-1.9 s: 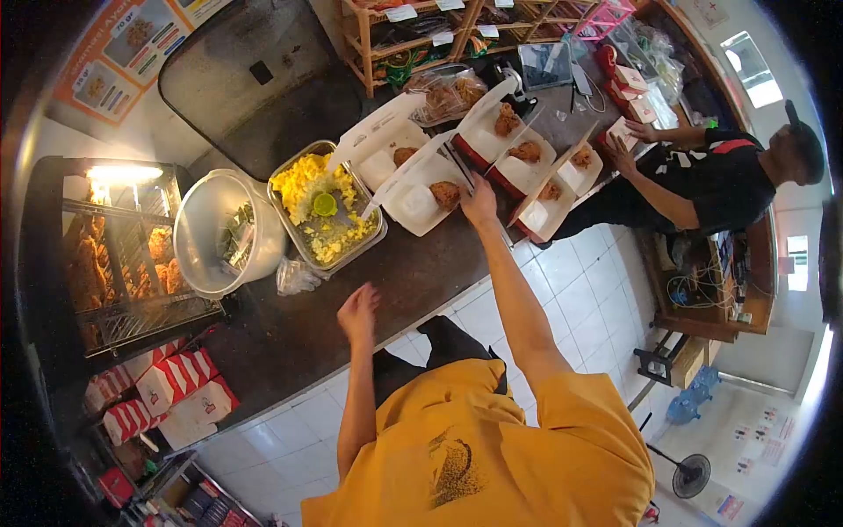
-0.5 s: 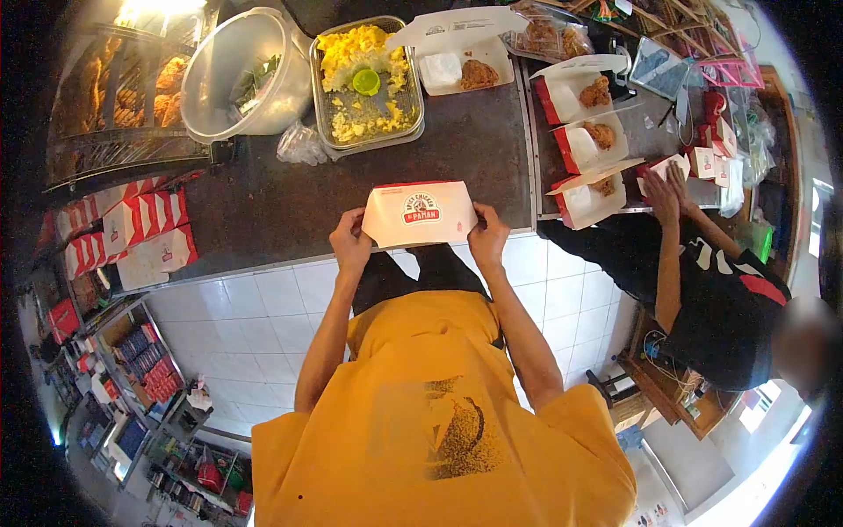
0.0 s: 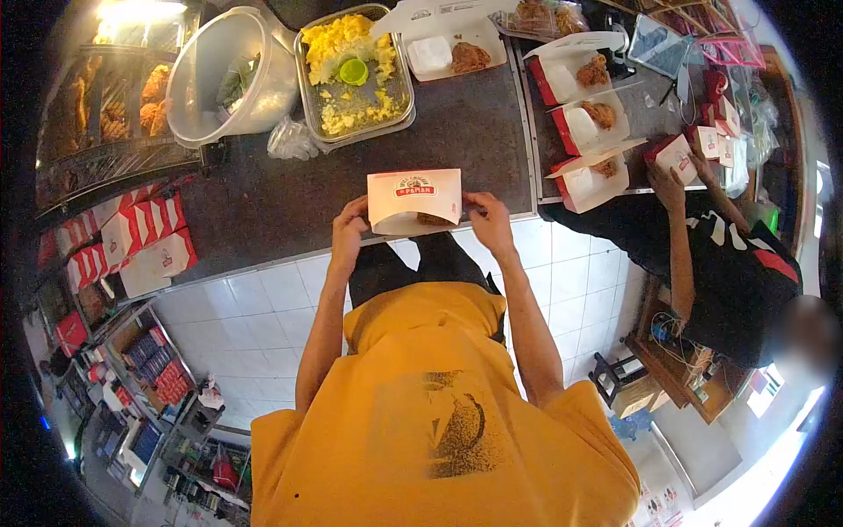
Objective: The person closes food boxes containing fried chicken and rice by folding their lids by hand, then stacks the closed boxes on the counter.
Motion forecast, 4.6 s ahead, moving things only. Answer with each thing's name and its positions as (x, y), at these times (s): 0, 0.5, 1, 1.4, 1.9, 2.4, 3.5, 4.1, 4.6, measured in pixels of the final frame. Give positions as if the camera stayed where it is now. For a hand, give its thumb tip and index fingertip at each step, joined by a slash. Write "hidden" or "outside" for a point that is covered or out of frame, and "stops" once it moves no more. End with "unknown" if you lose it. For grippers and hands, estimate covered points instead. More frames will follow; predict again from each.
red and white chicken box: (415, 202) (415, 202) (414, 203) (415, 201) (411, 204) (246, 257) (156, 264) stops
red and white chicken box: (450, 50) (450, 50) (450, 50) (450, 50) (450, 50) (450, 50) (453, 48) (463, 184) (458, 187)
left hand: (366, 209)/(370, 199) (371, 202)/(371, 196) (398, 227)/(387, 174) (392, 230)/(394, 188) (370, 238)/(385, 213) (229, 296)/(221, 284) (239, 256)/(236, 244) (417, 185)/(411, 175) (411, 190)/(398, 172)
right hand: (472, 205)/(467, 196) (451, 203)/(458, 204) (432, 225)/(432, 179) (442, 231)/(433, 200) (448, 228)/(440, 209) (259, 279)/(241, 260) (465, 72)/(486, 75) (478, 214)/(493, 203) (499, 199)/(505, 191)

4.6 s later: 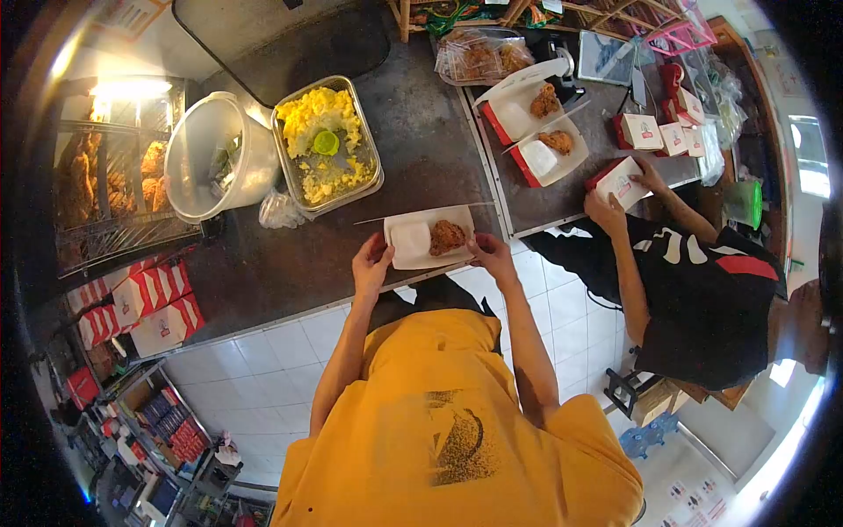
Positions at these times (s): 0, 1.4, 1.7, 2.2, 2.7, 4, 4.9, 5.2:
red and white chicken box: (429, 238) (430, 243) (429, 245) (430, 245) (433, 246) (153, 334) stops
left hand: (389, 246)/(376, 231) (394, 245)/(388, 233) (415, 251)/(402, 216) (401, 271)/(403, 217) (400, 274)/(408, 253) (162, 341)/(158, 352) (298, 261)/(293, 252) (424, 230)/(427, 225)
right hand: (471, 242)/(477, 233) (466, 241)/(473, 231) (446, 241)/(455, 206) (455, 272)/(441, 234) (462, 275)/(458, 255) (206, 349)/(192, 338) (528, 176)/(536, 167) (499, 141)/(507, 138)

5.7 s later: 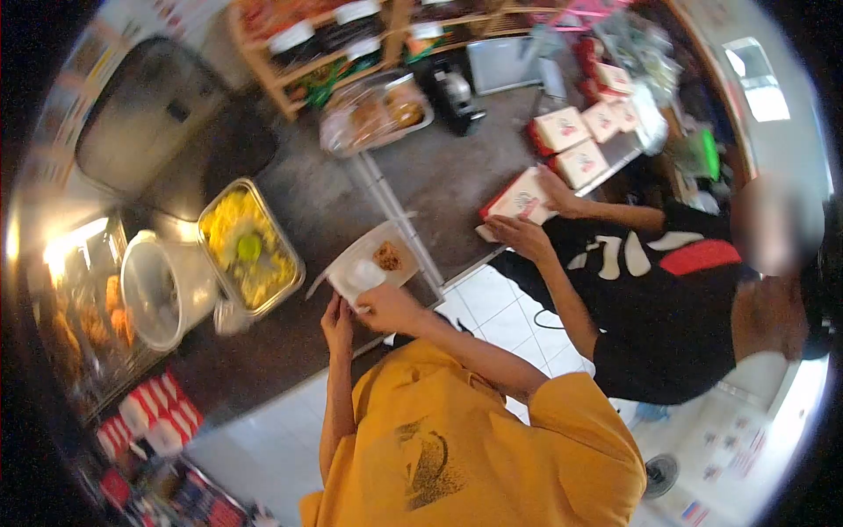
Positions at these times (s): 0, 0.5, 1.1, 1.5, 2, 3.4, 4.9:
red and white chicken box: (373, 265) (368, 291) (373, 285) (371, 284) (374, 291) (374, 291) (364, 295)
left hand: (343, 298)/(338, 287) (307, 301)/(293, 288) (336, 311)/(328, 298) (333, 301)/(335, 298) (333, 297)/(331, 290) (352, 325)/(355, 306) (350, 328)/(356, 309)
right hand: (370, 306)/(371, 299) (425, 258)/(415, 247) (415, 279)/(415, 263) (405, 270)/(410, 274) (405, 275)/(410, 277) (408, 306)/(401, 293) (393, 304)/(377, 280)

